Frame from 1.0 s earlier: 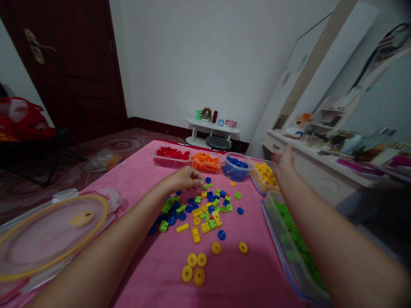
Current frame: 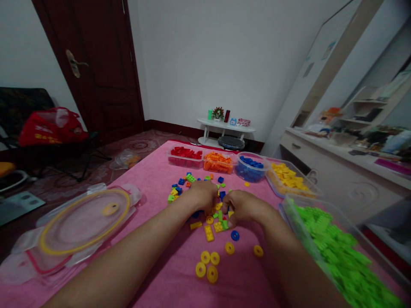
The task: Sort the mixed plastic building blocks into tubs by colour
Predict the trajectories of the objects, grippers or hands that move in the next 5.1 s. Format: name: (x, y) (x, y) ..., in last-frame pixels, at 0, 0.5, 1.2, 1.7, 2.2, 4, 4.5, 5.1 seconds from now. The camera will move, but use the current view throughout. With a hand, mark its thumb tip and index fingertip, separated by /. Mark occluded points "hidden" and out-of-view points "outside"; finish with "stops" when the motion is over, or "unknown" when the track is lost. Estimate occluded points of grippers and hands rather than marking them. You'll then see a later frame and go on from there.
handful of yellow blocks: hidden (219, 207) (225, 175) (217, 184) (203, 172) (278, 163) hidden hidden
left hand: (210, 217)/(213, 206) (212, 209)/(219, 204) (224, 176)/(224, 179) (216, 172)/(226, 178) (205, 165)/(205, 162) (218, 162)/(222, 164) (221, 174)/(224, 175) (225, 187)/(230, 186)
right hand: (233, 227)/(226, 214) (237, 227)/(231, 220) (227, 175)/(228, 172) (231, 170)/(230, 171) (223, 235)/(217, 222) (284, 156)/(270, 157) unknown

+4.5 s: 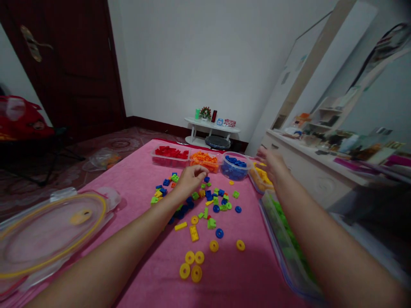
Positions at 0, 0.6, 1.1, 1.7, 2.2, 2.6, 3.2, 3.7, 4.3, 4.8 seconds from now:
handful of green blocks: hidden hidden hidden hidden (185, 171) (208, 181) (236, 173) hidden hidden hidden
left hand: (206, 175)/(209, 175) (210, 187)/(216, 185) (207, 204)/(212, 204) (179, 177)/(184, 173) (186, 176)/(185, 173) (209, 180)/(209, 175) (206, 163)/(205, 162) (206, 162)/(204, 164) (202, 179)/(205, 178) (206, 202)/(210, 199)

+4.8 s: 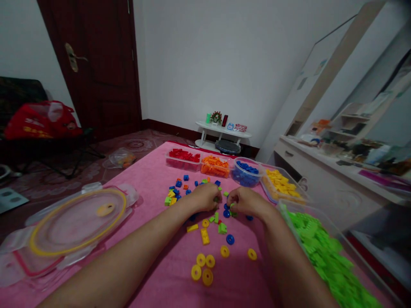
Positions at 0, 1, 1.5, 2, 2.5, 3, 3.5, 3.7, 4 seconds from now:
handful of green blocks: (232, 208) (226, 197) (224, 201) (222, 205) (231, 194) (229, 194) (227, 189) (236, 193) (259, 188)
left hand: (217, 207)/(221, 203) (228, 189)/(229, 182) (211, 185)/(212, 183) (211, 195)/(217, 190) (216, 183)/(213, 186) (221, 171)/(220, 171) (216, 165)/(214, 168) stops
right hand: (235, 209)/(230, 208) (231, 177)/(222, 182) (217, 220)/(221, 216) (219, 210)/(220, 211) (234, 179)/(227, 184) (240, 180)/(225, 181) (250, 181)/(232, 176) (241, 179)/(235, 180) (257, 170)/(255, 175)

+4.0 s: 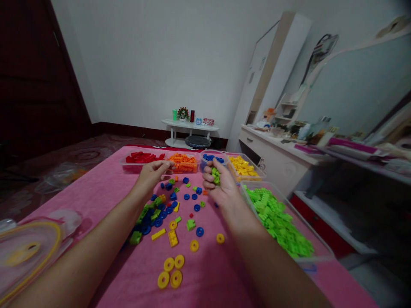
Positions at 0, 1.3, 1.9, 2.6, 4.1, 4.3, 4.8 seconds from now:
handful of green blocks: hidden hidden hidden (188, 197) (202, 183) (226, 174) hidden
left hand: (173, 163)/(174, 164) (170, 179)/(172, 179) (166, 184)/(169, 183) (160, 202)/(163, 197) (182, 171)/(182, 168) (181, 174)/(181, 172) (183, 176)/(181, 174)
right hand: (212, 159)/(211, 165) (208, 200)/(203, 196) (179, 185)/(174, 182) (187, 200)/(184, 201) (201, 171)/(198, 174) (224, 158)/(221, 162) (286, 210)/(288, 213)

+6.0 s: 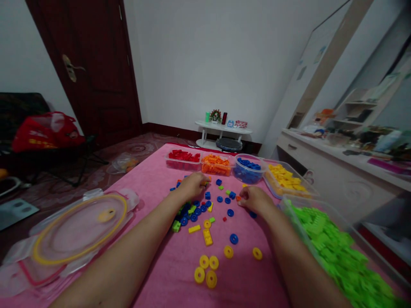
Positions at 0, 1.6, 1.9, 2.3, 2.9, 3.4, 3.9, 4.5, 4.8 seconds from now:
small orange block: hidden hidden hidden hidden (197, 183) (208, 180) (223, 150) hidden hidden
left hand: (207, 187)/(208, 185) (190, 165)/(190, 167) (183, 168)/(185, 167) (190, 189)/(187, 185) (194, 186)/(198, 183) (213, 182)/(207, 184) (197, 164)/(197, 166) (186, 151)/(188, 153) (189, 157)/(190, 160)
right hand: (241, 202)/(243, 198) (209, 151)/(209, 152) (219, 159)/(218, 158) (210, 190)/(206, 189) (205, 190)/(202, 187) (206, 187)/(204, 177) (216, 151)/(219, 148) (172, 200)/(166, 192) (192, 197)/(189, 195)

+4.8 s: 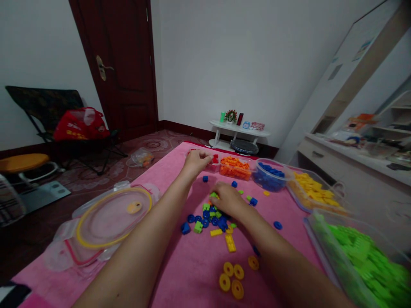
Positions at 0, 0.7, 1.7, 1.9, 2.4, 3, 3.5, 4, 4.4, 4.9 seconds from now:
handful of green blocks: (214, 196) (238, 194) (242, 187) (256, 191) (253, 196) (238, 192) (258, 191) outside hidden hidden
left hand: (213, 158)/(213, 161) (210, 203)/(211, 199) unknown
right hand: (212, 199)/(209, 197) (242, 202)/(233, 196) (243, 189)/(241, 186) (257, 175)/(248, 174) (251, 176)/(245, 180) (249, 178)/(236, 187) (263, 176)/(252, 178) (408, 223)/(395, 234) (404, 271)/(396, 293) (383, 255)/(385, 266)

